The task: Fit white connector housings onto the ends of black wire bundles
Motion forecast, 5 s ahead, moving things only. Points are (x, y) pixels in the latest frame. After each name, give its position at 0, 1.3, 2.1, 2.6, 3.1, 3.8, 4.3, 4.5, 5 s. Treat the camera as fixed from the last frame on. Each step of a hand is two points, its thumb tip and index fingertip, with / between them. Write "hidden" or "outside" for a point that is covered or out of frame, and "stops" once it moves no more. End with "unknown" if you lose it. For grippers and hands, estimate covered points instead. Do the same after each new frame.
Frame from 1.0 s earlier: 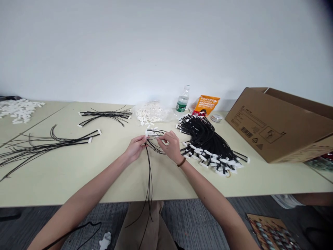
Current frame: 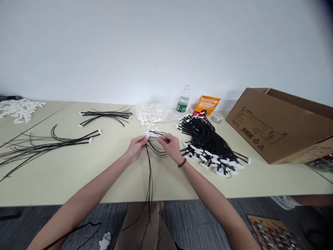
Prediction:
black wire bundle with white connectors: (158, 147) (158, 150) (158, 151) (157, 145) (159, 140) (156, 141) stops
left hand: (150, 138)/(150, 138) (152, 140)/(153, 141) (153, 141)/(154, 144) (149, 137)/(150, 138) stops
right hand: (158, 139)/(160, 143) (155, 142)/(155, 144) (156, 141)/(155, 144) (154, 143)/(151, 140) (151, 149)/(148, 149) (169, 130)/(167, 131) (165, 133)/(164, 134) stops

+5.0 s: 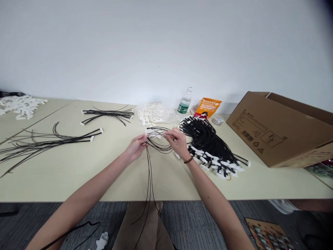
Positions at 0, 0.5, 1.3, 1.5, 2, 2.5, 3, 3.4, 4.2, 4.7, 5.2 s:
black wire bundle with white connectors: (158, 142) (158, 142) (159, 142) (159, 142) (158, 150) (159, 153) (158, 148) (160, 144) (160, 145) (157, 144) (158, 144)
left hand: (149, 136)/(150, 137) (149, 136)/(149, 136) (149, 136)/(149, 136) (149, 136)/(149, 136) (152, 139)/(153, 140) (154, 142)/(155, 143) (154, 141)/(155, 142) (153, 140)/(153, 142) (151, 138)/(151, 139) stops
right hand: (165, 135)/(164, 136) (164, 135)/(163, 137) (165, 135)/(164, 136) (165, 135)/(164, 136) (158, 141)/(157, 143) (158, 143)/(156, 146) (154, 147)/(151, 146) (151, 151)/(150, 152) (178, 126)/(174, 126) (162, 138)/(162, 141) (161, 138)/(162, 143)

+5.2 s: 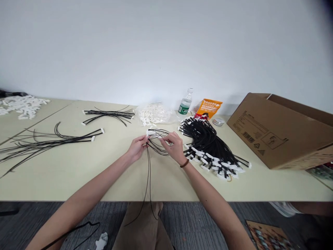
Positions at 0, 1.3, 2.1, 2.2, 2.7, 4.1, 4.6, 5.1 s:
black wire bundle with white connectors: (158, 144) (160, 152) (160, 139) (160, 139) (161, 139) (159, 142) (159, 151) (161, 153)
left hand: (150, 137)/(150, 137) (156, 141)/(156, 144) (148, 136)/(150, 136) (148, 136)/(150, 136) (148, 136)/(149, 136) (149, 135)/(150, 137) (153, 140)/(154, 141) (155, 142)/(156, 143)
right hand: (161, 139)/(163, 143) (158, 142)/(157, 144) (151, 151)/(147, 153) (151, 151)/(146, 151) (180, 126)/(177, 123) (164, 136)/(162, 137) (158, 143)/(156, 143) (158, 144)/(156, 145)

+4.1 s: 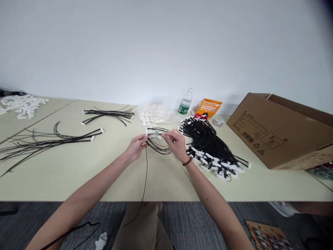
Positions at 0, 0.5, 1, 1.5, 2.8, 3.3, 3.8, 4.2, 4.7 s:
black wire bundle with white connectors: (159, 142) (158, 151) (160, 152) (162, 140) (158, 144) stops
left hand: (149, 135)/(150, 137) (153, 140)/(154, 141) (155, 142)/(156, 143) (151, 138)/(151, 139) stops
right hand: (164, 136)/(162, 137) (158, 142)/(155, 143) (158, 144)/(156, 145) (149, 153)/(143, 155) (160, 139)/(160, 142) (160, 139)/(161, 143) (161, 139)/(162, 143) (159, 139)/(162, 144) (159, 139)/(159, 142)

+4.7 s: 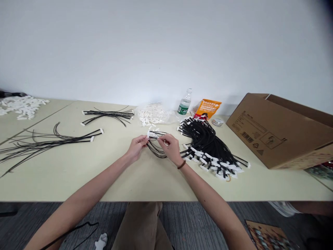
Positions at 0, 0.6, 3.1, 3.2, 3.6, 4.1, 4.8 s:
black wire bundle with white connectors: (158, 147) (159, 151) (157, 144) (158, 146) (160, 156) (177, 151) (177, 140)
left hand: (151, 138)/(151, 140) (153, 140)/(153, 142) (147, 137)/(146, 138) (148, 137)/(148, 138) (149, 139)/(150, 141) (141, 134)/(141, 135) (147, 133)/(149, 133)

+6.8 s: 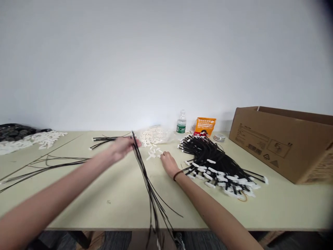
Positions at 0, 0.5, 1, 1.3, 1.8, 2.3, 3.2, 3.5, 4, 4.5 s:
black wire bundle with one white connector: (150, 189) (159, 193) (163, 198) (164, 202) stops
small white connector housing: (161, 153) (161, 153) (159, 156) (157, 157) (158, 157) (156, 159) (153, 157) stops
left hand: (136, 142)/(138, 140) (150, 154)/(150, 154) (154, 159)/(155, 158) (153, 156)/(152, 160) (153, 163)/(157, 157) (153, 166)/(156, 159) (154, 159)/(152, 162) stops
right hand: (164, 158)/(160, 161) (162, 156)/(161, 154) (158, 156)/(159, 155) (157, 158)/(157, 156) (157, 158)/(159, 156) (155, 160)/(155, 158) (156, 164)/(154, 165) stops

